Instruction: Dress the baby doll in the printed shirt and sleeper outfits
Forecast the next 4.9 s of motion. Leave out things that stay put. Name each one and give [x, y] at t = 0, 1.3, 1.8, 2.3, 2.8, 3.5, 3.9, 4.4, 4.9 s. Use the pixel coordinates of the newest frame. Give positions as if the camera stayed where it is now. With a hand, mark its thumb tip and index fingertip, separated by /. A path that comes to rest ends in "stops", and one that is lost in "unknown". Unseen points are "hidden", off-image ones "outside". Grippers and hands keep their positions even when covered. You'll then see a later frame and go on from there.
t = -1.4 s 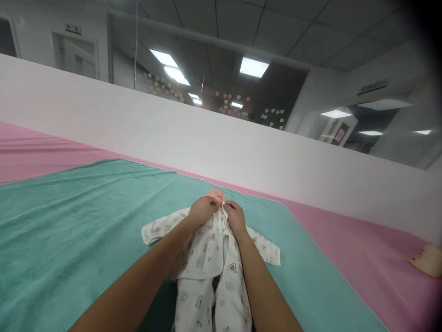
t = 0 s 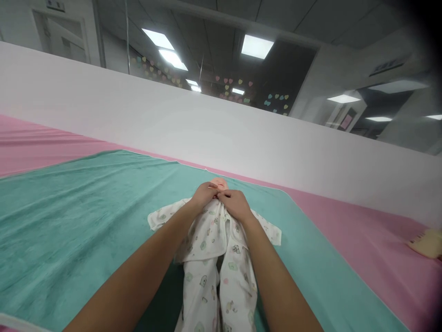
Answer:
left hand: [220, 193]/[220, 190] [217, 195]/[221, 190] [216, 195]/[222, 192] [217, 193]/[222, 194] [215, 194]/[220, 194] [214, 198]/[221, 199] [224, 209]/[226, 204] [226, 206]/[227, 206] [227, 202]/[229, 206]
right hand: [222, 195]/[221, 202] [226, 196]/[222, 193] [225, 196]/[226, 193] [225, 196]/[224, 194] [226, 196]/[225, 194] [226, 211]/[228, 208] [229, 212]/[233, 212] [235, 208]/[234, 209] [233, 206]/[231, 208]

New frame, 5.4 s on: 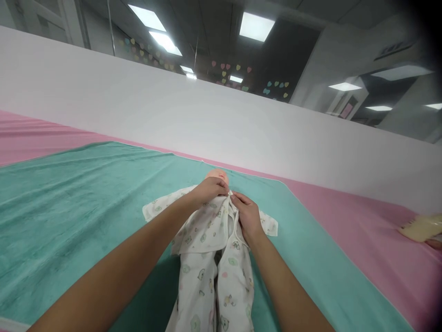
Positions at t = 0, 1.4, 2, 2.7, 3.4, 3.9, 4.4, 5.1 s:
white printed baby shirt: [214, 219] [213, 220] [213, 220] [214, 220] [212, 220] [219, 201] [215, 194] [215, 196]
left hand: [230, 192]/[229, 194] [225, 196]/[225, 188] [229, 197]/[226, 189] [223, 197]/[226, 184] [227, 195]/[226, 191] [224, 212]/[220, 215] [226, 212]/[221, 218] [224, 207]/[219, 217]
right hand: [233, 196]/[230, 191] [230, 199]/[228, 194] [228, 201]/[226, 196] [233, 198]/[229, 192] [225, 203]/[232, 212] [231, 214]/[239, 221] [236, 213]/[242, 224] [233, 212]/[233, 220]

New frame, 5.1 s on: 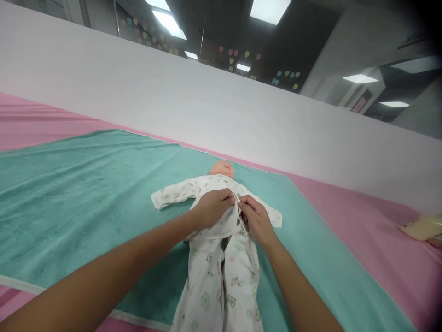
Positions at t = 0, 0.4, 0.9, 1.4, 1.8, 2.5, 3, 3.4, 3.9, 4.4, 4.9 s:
white printed baby shirt: [223, 186] [225, 187] [228, 187] [229, 188] [229, 187] [229, 188] [229, 188] [228, 188] [227, 188] [228, 187] [222, 202]
left hand: [233, 198]/[227, 207] [234, 198]/[226, 206] [234, 199]/[227, 207] [233, 199]/[225, 207] [233, 198]/[226, 207] [233, 199]/[224, 206] [233, 199]/[224, 207] [234, 200]/[225, 208] [230, 204]/[225, 208] [231, 203]/[225, 207] [191, 178]/[185, 184]
right hand: [241, 202]/[240, 210] [242, 200]/[239, 211] [240, 203]/[236, 204] [241, 203]/[239, 207] [243, 202]/[239, 206] [241, 204]/[238, 206] [240, 206]/[238, 204] [237, 207]/[237, 202] [236, 209]/[236, 202] [239, 201]/[238, 202] [277, 204]/[281, 213]

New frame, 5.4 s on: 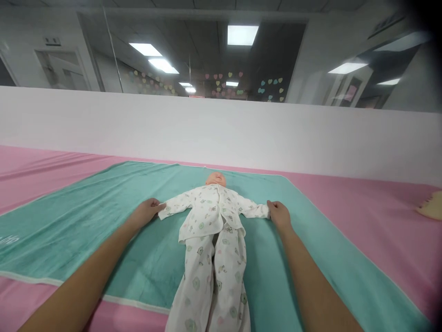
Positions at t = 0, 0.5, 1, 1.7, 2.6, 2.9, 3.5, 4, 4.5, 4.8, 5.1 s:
baby doll: [216, 180] [216, 180] [216, 181] [214, 185] [214, 170] [215, 168] stops
white printed baby shirt: [213, 207] [212, 206] [213, 207] [209, 220] [212, 190] [212, 187] [215, 187] stops
white printed baby pants: [213, 277] [213, 277] [212, 279] [210, 290] [216, 225] [216, 225] [216, 232] [215, 234] stops
left hand: [169, 205]/[161, 211] [151, 196]/[146, 195] [191, 232]/[190, 222] [177, 311]/[185, 288] [193, 251]/[213, 238] [194, 246]/[208, 241] [194, 262]/[202, 269] [195, 232]/[191, 253] [196, 204]/[199, 200] [189, 207]/[189, 208] [203, 208]/[192, 219]
right hand: [268, 202]/[268, 210] [280, 200]/[280, 204] [236, 233]/[241, 233] [230, 310]/[237, 298] [233, 248]/[222, 235] [233, 249]/[219, 241] [223, 269]/[225, 276] [223, 249]/[218, 263] [234, 206]/[232, 201] [242, 208]/[237, 210] [241, 206]/[240, 216]

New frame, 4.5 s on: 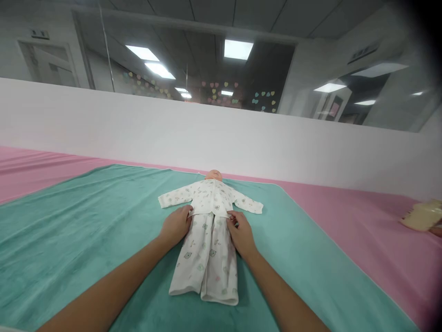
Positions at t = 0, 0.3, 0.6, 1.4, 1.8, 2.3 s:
left hand: [189, 214]/[192, 210] [181, 218]/[180, 219] [197, 220]/[184, 233] [198, 232]/[186, 243] [188, 213]/[186, 215] [175, 215]/[183, 215]
right hand: [231, 218]/[228, 212] [239, 220]/[234, 222] [238, 217]/[236, 228] [234, 236]/[242, 245] [238, 219]/[238, 222] [244, 223]/[247, 217]

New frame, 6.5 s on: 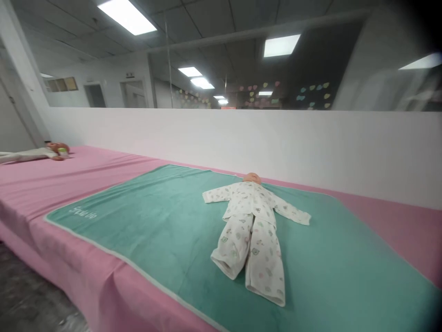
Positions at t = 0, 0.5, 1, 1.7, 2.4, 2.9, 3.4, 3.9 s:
white printed baby shirt: [251, 201] [251, 201] [251, 201] [251, 201] [228, 190] [239, 198] [243, 196] [251, 200]
white printed baby pants: [250, 251] [250, 251] [250, 251] [250, 251] [259, 262] [258, 264] [247, 255] [247, 255]
white sleeper with teal print: hidden hidden [288, 256] [343, 266] [371, 271] stops

